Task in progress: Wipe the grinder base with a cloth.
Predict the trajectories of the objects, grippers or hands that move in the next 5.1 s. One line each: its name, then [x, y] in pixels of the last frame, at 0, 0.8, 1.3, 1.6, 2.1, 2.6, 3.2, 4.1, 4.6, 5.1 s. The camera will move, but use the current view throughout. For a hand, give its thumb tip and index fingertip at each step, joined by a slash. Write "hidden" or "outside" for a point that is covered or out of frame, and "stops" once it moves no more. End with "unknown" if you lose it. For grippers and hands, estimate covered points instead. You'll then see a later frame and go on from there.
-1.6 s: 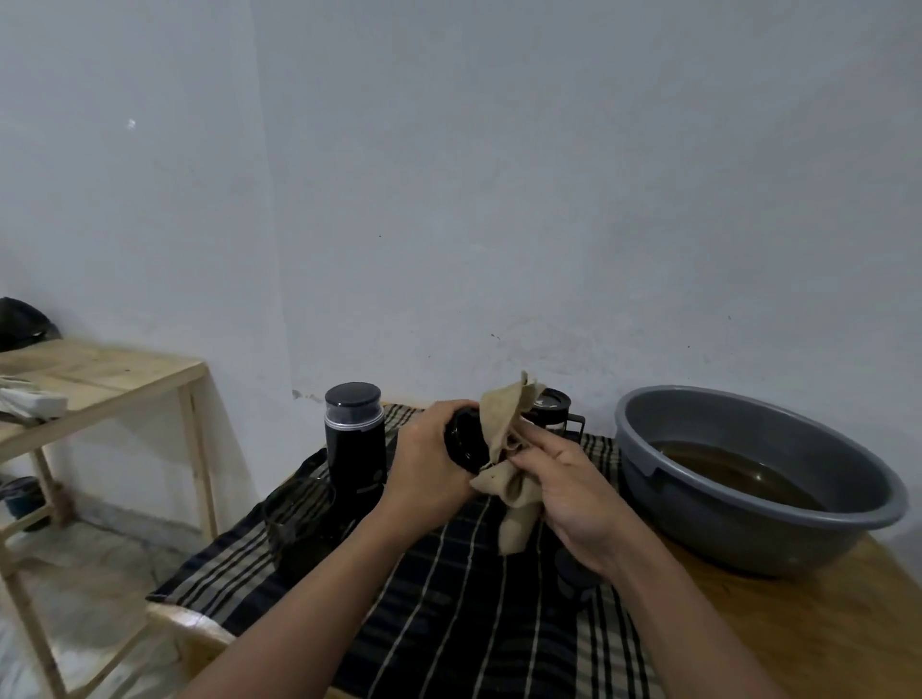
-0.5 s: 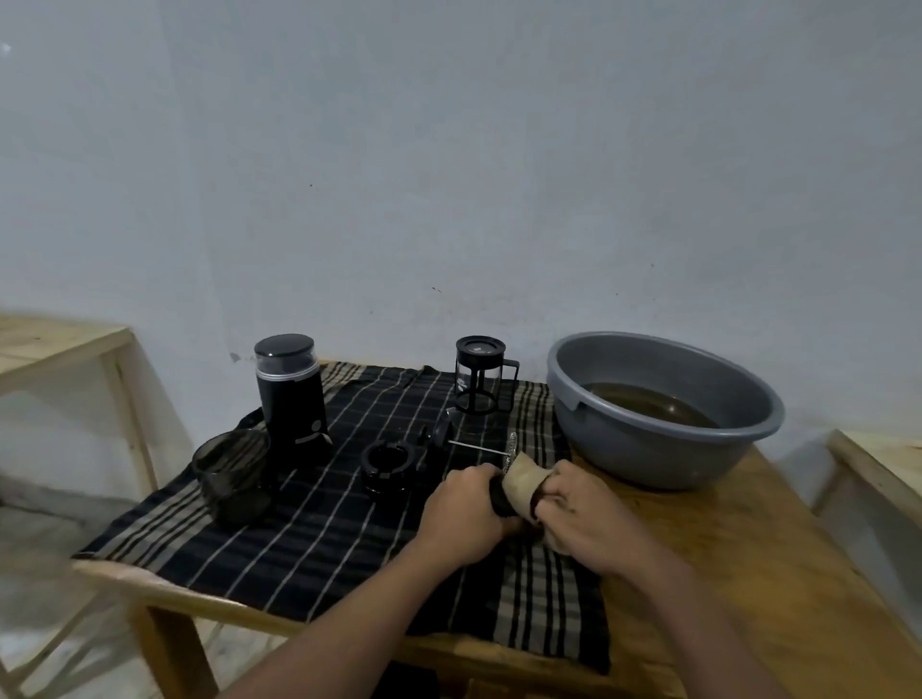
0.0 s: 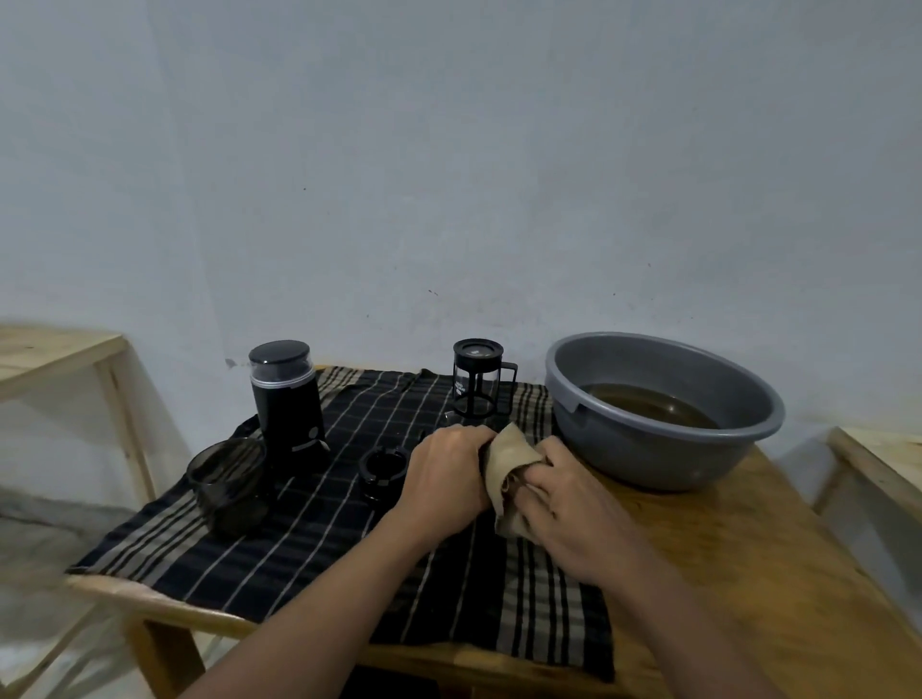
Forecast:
beige cloth: [509, 473] [529, 419] [541, 409] [556, 412] [545, 448] [531, 436] [556, 468] [548, 443] [557, 457] [566, 472]
small black and grey dosing funnel: [486, 458] [495, 433] [501, 428] [503, 433] [507, 438] [507, 447] [510, 454] [507, 449] [517, 431] [520, 441]
left hand: [505, 464]/[501, 447] [500, 408]/[512, 404] [495, 405]/[513, 420] [495, 412]/[507, 418] [509, 430]/[512, 431] [509, 438]/[517, 445] [532, 475]/[526, 445] [522, 472]/[500, 420] [521, 461]/[503, 416] [530, 463]/[524, 413]
right hand: [509, 484]/[513, 509] [517, 426]/[510, 413] [531, 417]/[525, 398] [555, 401]/[540, 405] [524, 431]/[527, 414] [506, 446]/[502, 435] [527, 419]/[514, 443] [507, 426]/[510, 414] [538, 404]/[521, 415] [540, 413]/[526, 440]

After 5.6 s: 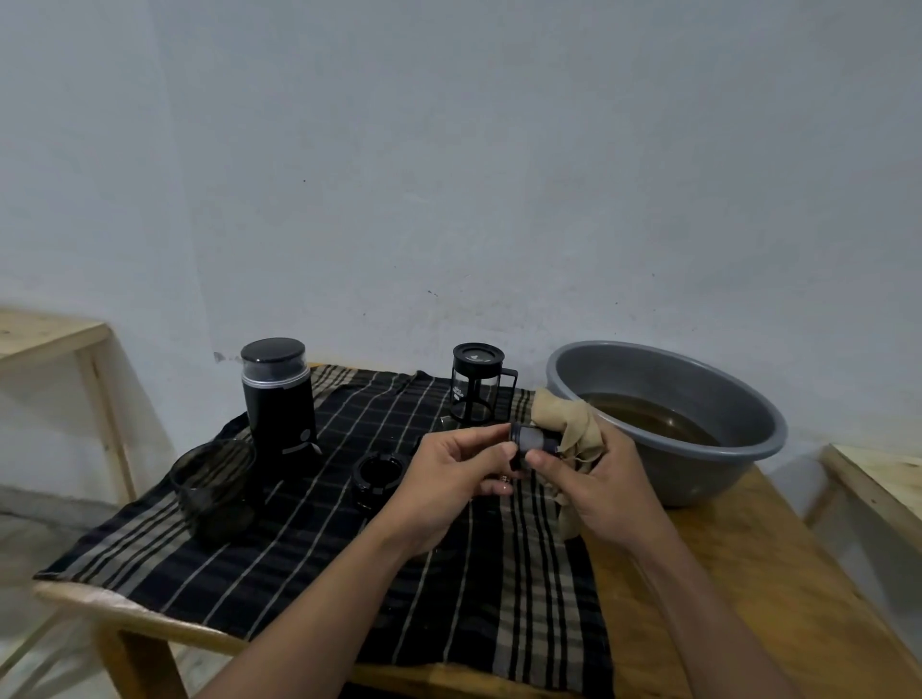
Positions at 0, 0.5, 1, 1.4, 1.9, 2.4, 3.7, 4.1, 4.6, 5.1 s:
beige cloth: [572, 440] [578, 444] [571, 463] [560, 465] [571, 455] [539, 499] [546, 442] [563, 478] [542, 481] [552, 424]
small black and grey dosing funnel: [530, 444] [528, 444] [522, 450] [525, 442] [506, 434] [513, 421] [515, 411] [509, 411] [516, 408] [508, 421]
left hand: [510, 449]/[520, 431] [497, 436]/[528, 440] [477, 436]/[497, 419] [506, 456]/[515, 438] [492, 427]/[507, 436] [520, 448]/[502, 396] [519, 440]/[506, 395] [508, 441]/[496, 389] [513, 434]/[503, 386] [491, 418]/[499, 409]
right hand: [528, 454]/[537, 411] [535, 451]/[541, 412] [554, 426]/[530, 427] [547, 413]/[527, 408] [582, 396]/[551, 432] [518, 460]/[511, 473] [527, 434]/[529, 433] [547, 430]/[533, 432] [548, 417]/[515, 407] [553, 404]/[544, 390]

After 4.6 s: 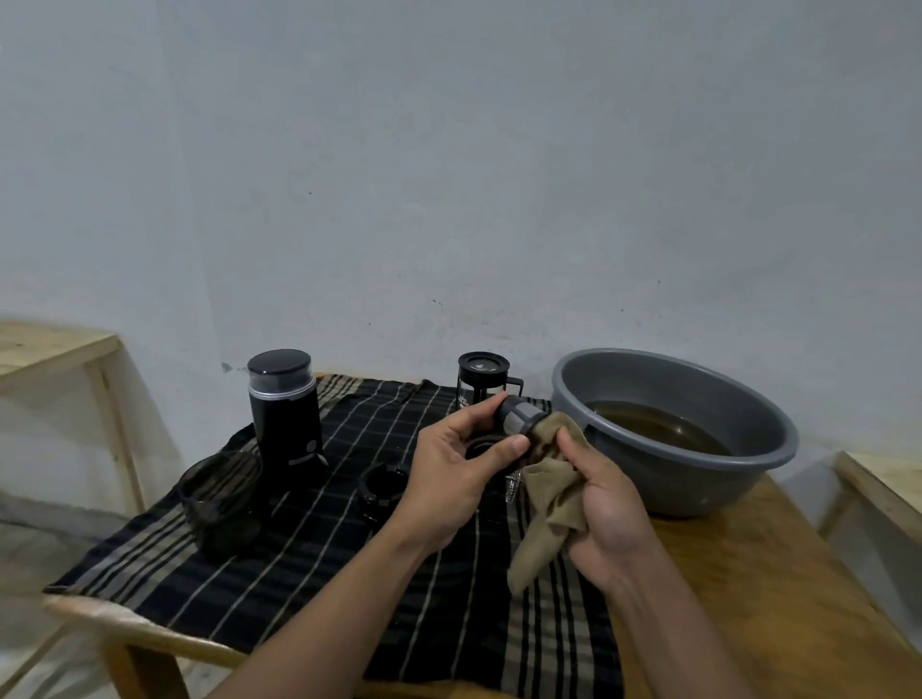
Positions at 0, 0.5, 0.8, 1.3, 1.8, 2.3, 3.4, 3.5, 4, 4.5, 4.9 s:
beige cloth: [549, 493] [558, 434] [534, 503] [543, 444] [574, 439] [562, 478] [580, 493] [594, 463] [542, 454] [572, 501] [546, 418]
small black and grey dosing funnel: [521, 418] [514, 431] [515, 426] [502, 419] [511, 430] [512, 419] [520, 453] [512, 436] [499, 429] [484, 418] [491, 427]
left hand: [519, 444]/[509, 396] [496, 428]/[505, 419] [515, 438]/[504, 405] [488, 409]/[505, 409] [500, 435]/[485, 392] [490, 418]/[500, 392] [528, 467]/[528, 440] [518, 439]/[517, 428] [482, 405]/[520, 433] [482, 409]/[508, 430] [482, 412]/[521, 431]
right hand: [554, 428]/[521, 417] [559, 414]/[549, 401] [527, 439]/[510, 444] [536, 417]/[523, 414] [585, 386]/[579, 367] [565, 421]/[543, 434] [563, 421]/[533, 427] [593, 397]/[557, 391] [537, 440]/[518, 414] [571, 431]/[533, 435] [534, 409]/[524, 396]

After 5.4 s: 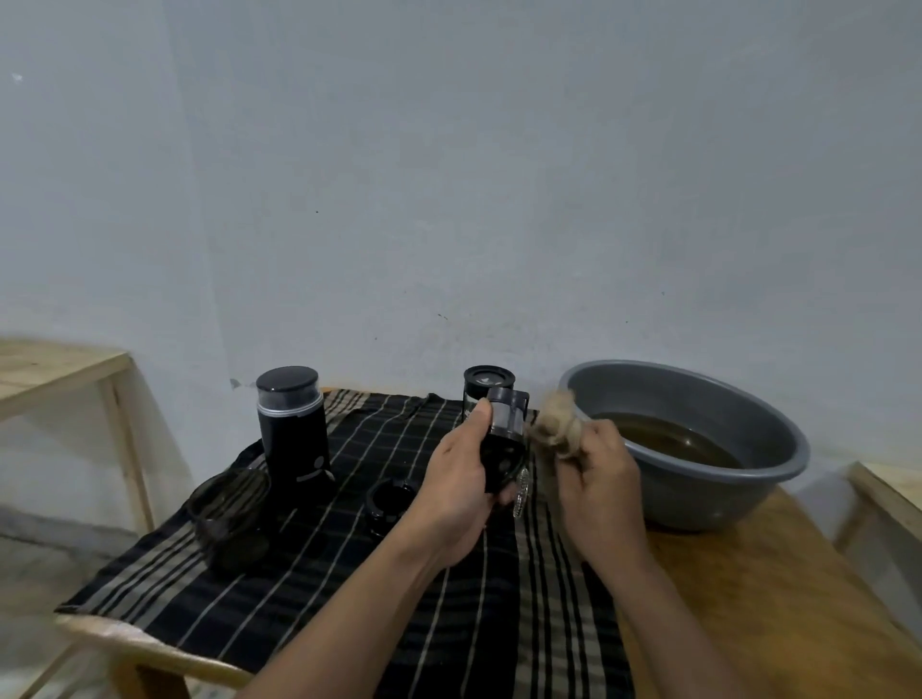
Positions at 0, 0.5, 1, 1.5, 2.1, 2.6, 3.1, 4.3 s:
beige cloth: [556, 427] [564, 452] [548, 455] [550, 499] [546, 491] [564, 460] [554, 527] [481, 492]
small black and grey dosing funnel: [504, 421] [505, 446] [490, 449] [491, 453] [494, 451] [490, 456] [504, 477] [424, 416]
left hand: [485, 402]/[533, 430] [493, 414]/[531, 429] [511, 429]/[549, 438] [485, 420]/[528, 428] [480, 425]/[515, 438] [514, 435]/[523, 448] [526, 448]/[544, 482] [424, 413]/[407, 397]
right hand: [553, 441]/[542, 440] [556, 450]/[549, 447] [548, 418]/[541, 442] [544, 425]/[529, 434] [525, 479]/[527, 455] [524, 474]/[536, 440] [543, 463]/[525, 473] [455, 411]/[458, 423]

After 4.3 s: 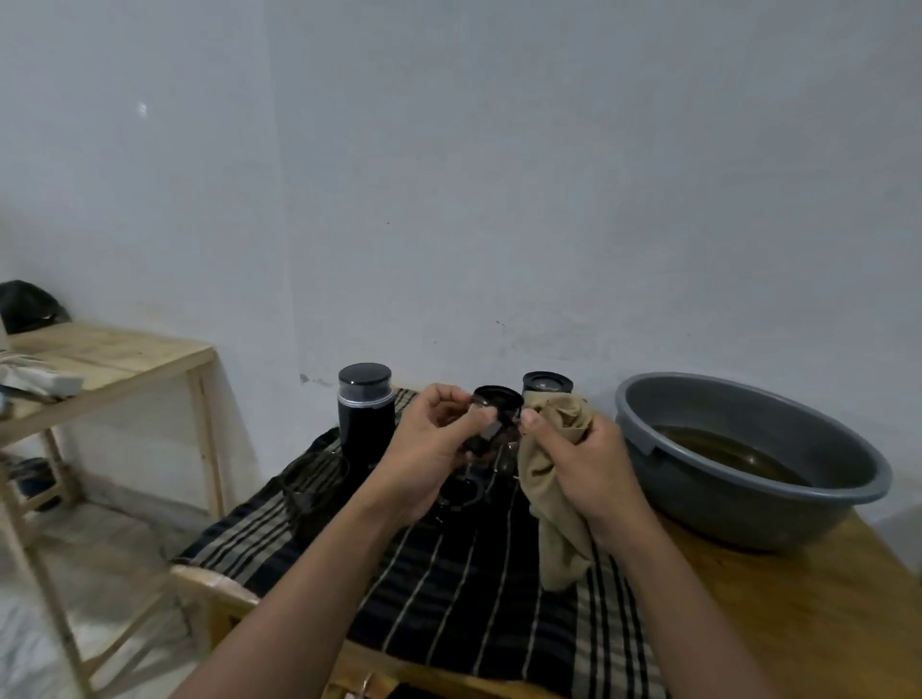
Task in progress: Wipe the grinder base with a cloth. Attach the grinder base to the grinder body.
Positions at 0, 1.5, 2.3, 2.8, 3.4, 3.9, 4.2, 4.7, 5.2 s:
beige cloth: [553, 483] hidden [742, 609] stops
small black and grey dosing funnel: [494, 412] [469, 491] [453, 484] [446, 489] [450, 487] [458, 490] [460, 495] [454, 488] [449, 494]
left hand: [494, 409]/[478, 395] [477, 499]/[447, 496] [401, 437]/[351, 405] [402, 429]/[361, 407] [400, 427]/[363, 408] [423, 481]/[435, 423] [470, 549]/[456, 481] [480, 540]/[450, 478] [477, 539]/[451, 484]
right hand: [524, 409]/[526, 421] [655, 541]/[663, 495] [427, 514]/[469, 445] [429, 514]/[460, 469] [431, 511]/[446, 461] [442, 522]/[462, 471] [453, 523]/[458, 479] [430, 497]/[484, 482] [447, 494]/[452, 474]

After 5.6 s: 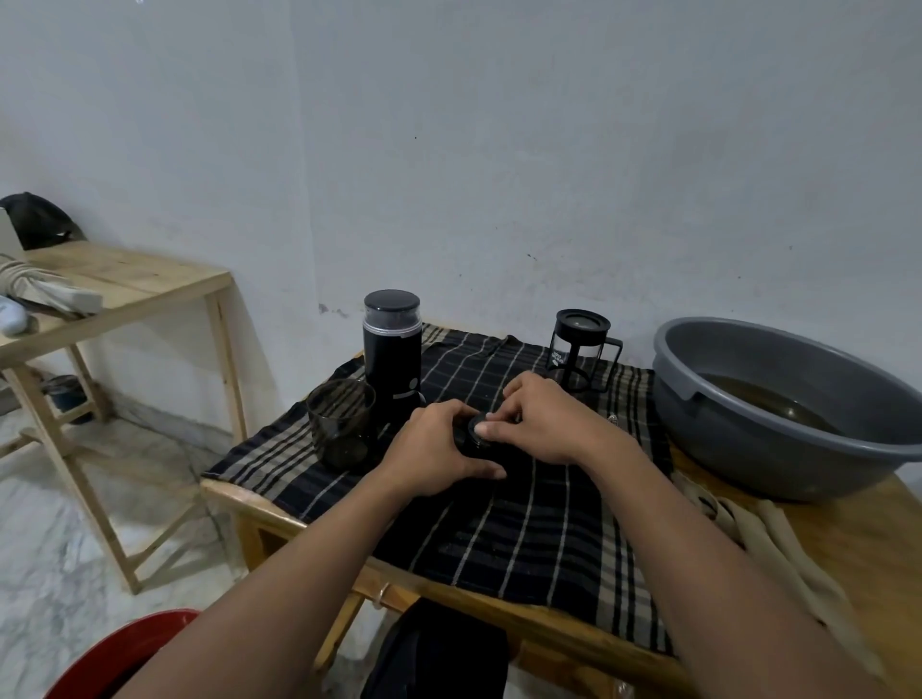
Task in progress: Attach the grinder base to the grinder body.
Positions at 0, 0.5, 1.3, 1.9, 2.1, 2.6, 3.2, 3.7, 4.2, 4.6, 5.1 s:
black round grinder base: [475, 447] [494, 447] [554, 366] [636, 357] [624, 356] [618, 365] [614, 363] [606, 389] [594, 410] [610, 400] [636, 379]
black cylindrical grinder body: [392, 355] [392, 355] [443, 263] [586, 266] [592, 264] [578, 264] [579, 260] [580, 282] [611, 280] [637, 267] [614, 276]
left hand: [508, 472]/[479, 418] [469, 407]/[451, 345] [407, 216]/[427, 244] [501, 235]/[534, 268] [516, 244]/[550, 272] [530, 261]/[560, 288] [543, 248]/[544, 272] [559, 277]/[547, 289] [583, 289]/[561, 282] [609, 276]/[576, 283] [606, 284]/[573, 284]
right hand: [473, 424]/[483, 436] [486, 436]/[510, 407] [520, 379]/[561, 335] [619, 342]/[630, 325] [604, 342]/[626, 328] [618, 337]/[606, 338] [642, 317]/[605, 324] [652, 336]/[581, 353] [634, 358]/[570, 372] [648, 362]/[608, 357] [665, 343]/[627, 346]

